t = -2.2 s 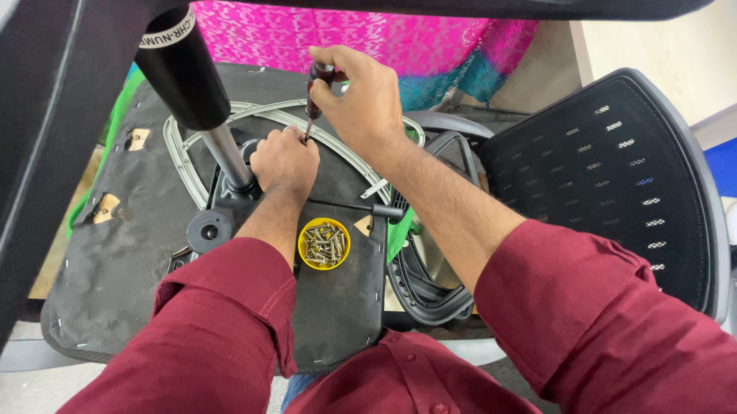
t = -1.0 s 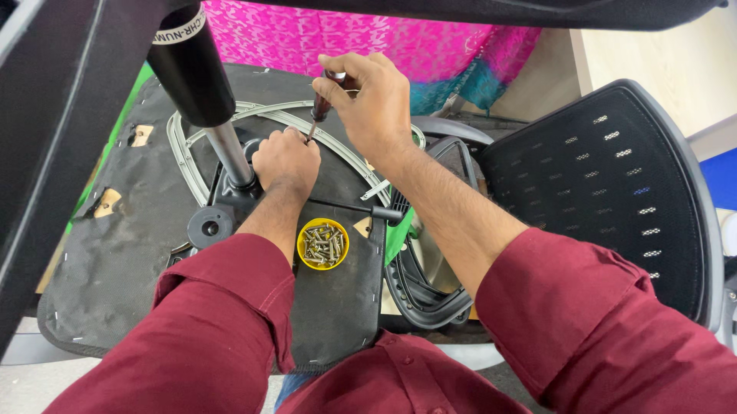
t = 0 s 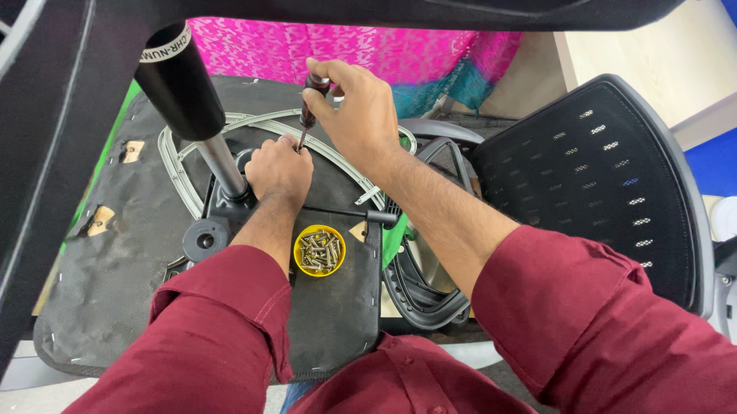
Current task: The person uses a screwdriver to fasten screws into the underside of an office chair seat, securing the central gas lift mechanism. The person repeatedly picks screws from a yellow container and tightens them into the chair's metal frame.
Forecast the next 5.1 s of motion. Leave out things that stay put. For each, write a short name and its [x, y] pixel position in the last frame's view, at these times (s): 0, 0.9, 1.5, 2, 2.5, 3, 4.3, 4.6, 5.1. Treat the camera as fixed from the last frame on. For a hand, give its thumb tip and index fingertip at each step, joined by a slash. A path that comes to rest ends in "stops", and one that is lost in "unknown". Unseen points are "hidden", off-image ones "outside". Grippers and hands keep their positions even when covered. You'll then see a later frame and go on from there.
left hand: [302, 149]/[293, 149] [301, 149]/[292, 149] [302, 150]/[294, 148] [303, 150]/[293, 148] [304, 149]/[295, 145] [303, 150]/[296, 148] [301, 149]/[291, 152] [303, 148]/[292, 145] [310, 132]/[302, 130]
right hand: [306, 95]/[311, 61] [301, 94]/[306, 73] [310, 88]/[310, 64] [310, 94]/[315, 59] [307, 97]/[319, 65] [312, 97]/[321, 73] [304, 96]/[317, 73] [310, 96]/[316, 70] [309, 92]/[315, 65]

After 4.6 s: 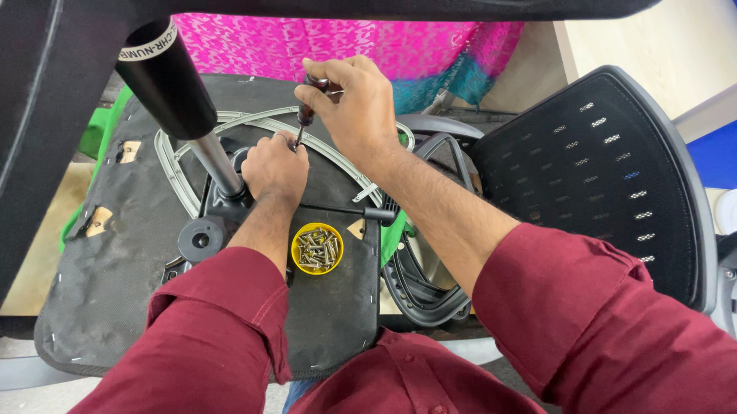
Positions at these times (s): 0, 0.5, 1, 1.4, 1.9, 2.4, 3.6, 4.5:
screwdriver with dark red and black handle: [306, 110] [307, 107] [304, 109] [302, 107] [304, 107] [291, 104] [307, 111] [305, 110]
left hand: [301, 146]/[290, 143] [308, 130]/[300, 128] stops

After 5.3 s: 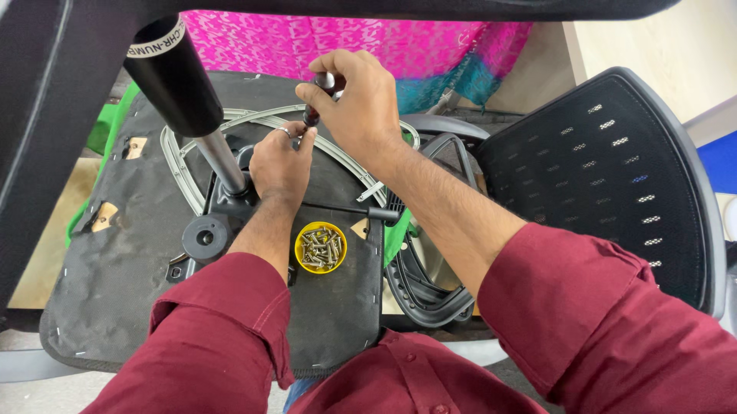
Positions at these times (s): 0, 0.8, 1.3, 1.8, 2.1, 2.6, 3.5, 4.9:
screwdriver with dark red and black handle: [313, 110] [313, 112] [311, 112] [313, 110] [311, 107] [333, 91] [404, 182] [421, 173]
left hand: [313, 131]/[303, 129] [313, 134]/[303, 136] [311, 135]/[303, 137] [311, 135]/[302, 138] [308, 146]/[297, 136] [309, 146]/[296, 148] stops
right hand: [304, 90]/[319, 69] [303, 96]/[317, 75] [298, 99]/[324, 76] [303, 96]/[322, 69] [313, 98]/[306, 60] [326, 80]/[338, 47] [413, 168]/[435, 147] [441, 163]/[462, 149]

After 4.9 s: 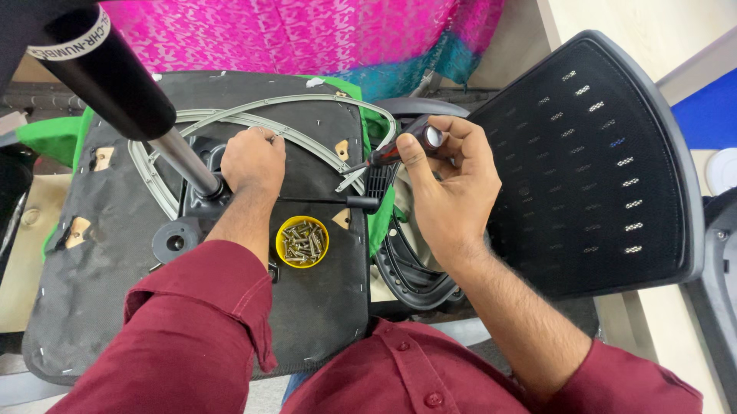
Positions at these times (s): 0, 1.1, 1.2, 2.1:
screwdriver with dark red and black handle: [389, 153] [306, 85] [300, 84] [279, 96]
right hand: [407, 140]/[429, 124] [303, 60]/[328, 35] [296, 61]/[320, 36] [272, 79]/[278, 45]

